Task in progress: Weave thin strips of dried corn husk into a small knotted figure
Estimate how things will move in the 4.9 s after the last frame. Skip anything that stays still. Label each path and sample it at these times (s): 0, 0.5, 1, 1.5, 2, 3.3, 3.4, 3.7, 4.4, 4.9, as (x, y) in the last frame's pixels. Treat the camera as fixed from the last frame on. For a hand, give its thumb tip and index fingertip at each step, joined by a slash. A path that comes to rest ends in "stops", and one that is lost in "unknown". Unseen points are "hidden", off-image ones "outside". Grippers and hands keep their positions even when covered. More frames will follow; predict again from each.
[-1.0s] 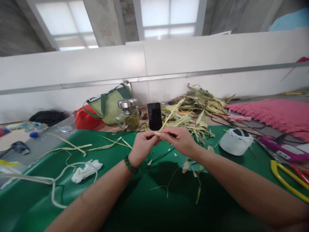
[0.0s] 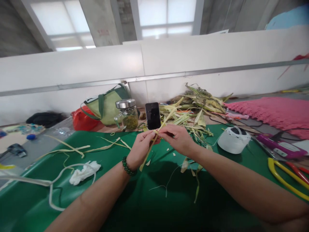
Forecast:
left hand: (159, 132)/(163, 134) (161, 130)/(163, 133) (164, 134)/(164, 135) (163, 135)/(163, 132) (162, 133)/(163, 134) (160, 132)/(160, 131) (161, 132)/(160, 131) (159, 131)/(159, 130) (160, 132)/(159, 131) (161, 133)/(160, 132)
right hand: (159, 133)/(157, 137) (160, 133)/(156, 136) (158, 134)/(161, 136) (160, 133)/(165, 132) (161, 134)/(165, 131) (162, 135)/(163, 135) (163, 135)/(164, 135) (160, 135)/(163, 140) (166, 129)/(173, 137) (164, 128)/(168, 136)

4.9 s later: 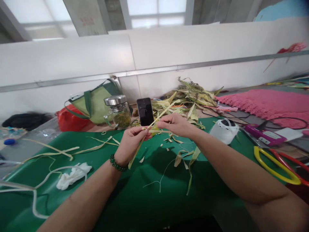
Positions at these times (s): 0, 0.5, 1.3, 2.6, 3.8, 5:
knotted corn husk strips: (148, 130) (149, 131) (151, 135) (148, 129) stops
left hand: (153, 130)/(152, 129) (154, 132)/(154, 132) (158, 140)/(155, 138) (151, 129)/(151, 130) (153, 131)/(153, 128) (151, 132)/(153, 132)
right hand: (156, 124)/(161, 132) (152, 135)/(150, 137) (156, 127)/(158, 132) (156, 130)/(157, 134) (146, 144)/(145, 143) (149, 130)/(156, 136)

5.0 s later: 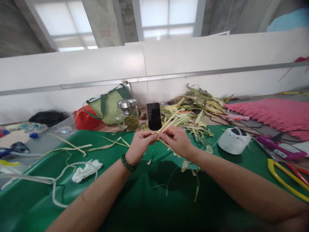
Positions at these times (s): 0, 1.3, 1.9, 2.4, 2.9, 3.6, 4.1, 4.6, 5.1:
left hand: (160, 135)/(162, 135) (162, 135)/(161, 135) (164, 135)/(162, 136) (162, 134)/(160, 135) (161, 134)/(159, 135) (158, 131)/(157, 131) stops
right hand: (159, 133)/(165, 139) (163, 127)/(164, 135) (162, 130)/(160, 133) (166, 126)/(167, 134) (170, 124)/(173, 131) (173, 120)/(176, 127) (185, 143)/(178, 136) (180, 139)/(180, 140) (178, 137)/(181, 140)

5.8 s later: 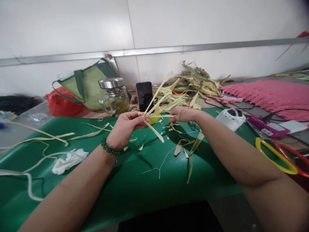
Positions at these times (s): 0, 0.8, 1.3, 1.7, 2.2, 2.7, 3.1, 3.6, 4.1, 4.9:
knotted corn husk strips: (145, 115) (145, 116) (144, 115) (147, 117) (148, 118) (148, 119) (148, 120) (149, 120) (149, 118) (151, 117)
left hand: (150, 116)/(149, 117) (150, 116)/(149, 118) (150, 117)/(149, 118) (152, 118)/(150, 119) (154, 120)/(153, 121) (154, 122)/(154, 123) (158, 121)/(154, 124) (153, 125)/(154, 128) (156, 123)/(156, 125) (158, 119)/(160, 119)
right hand: (172, 121)/(173, 124) (173, 122)/(174, 124) (193, 87)/(182, 86) (174, 98)/(162, 96) (154, 112)/(152, 114) (152, 120)/(147, 120) (150, 120)/(147, 122) (149, 121)/(151, 123) (151, 117)/(150, 114) (151, 114)/(152, 118)

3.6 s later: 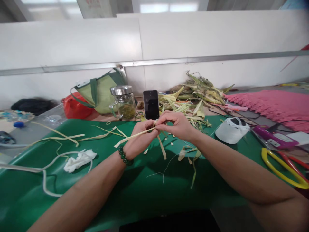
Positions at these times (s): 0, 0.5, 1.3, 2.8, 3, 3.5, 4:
left hand: (159, 130)/(160, 133) (162, 129)/(162, 130) (164, 125)/(165, 124) (164, 125)/(164, 127) (165, 126)/(165, 128) (169, 131)/(165, 132) (160, 122)/(159, 123)
right hand: (156, 126)/(157, 128) (157, 122)/(157, 120) (158, 120)/(158, 123) (159, 124)/(159, 126) (159, 124)/(163, 125) (161, 124)/(162, 129) (168, 123)/(164, 126)

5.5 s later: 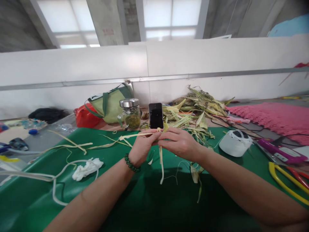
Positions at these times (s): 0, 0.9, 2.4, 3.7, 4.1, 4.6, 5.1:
left hand: (165, 132)/(164, 132) (167, 133)/(168, 133) (159, 127)/(157, 128) (163, 129)/(161, 128) (166, 133)/(164, 131) stops
right hand: (162, 144)/(159, 146) (165, 129)/(166, 133) (164, 133)/(163, 138) (165, 133)/(166, 136) (164, 131)/(168, 133) (165, 133)/(168, 126) (163, 134)/(165, 137)

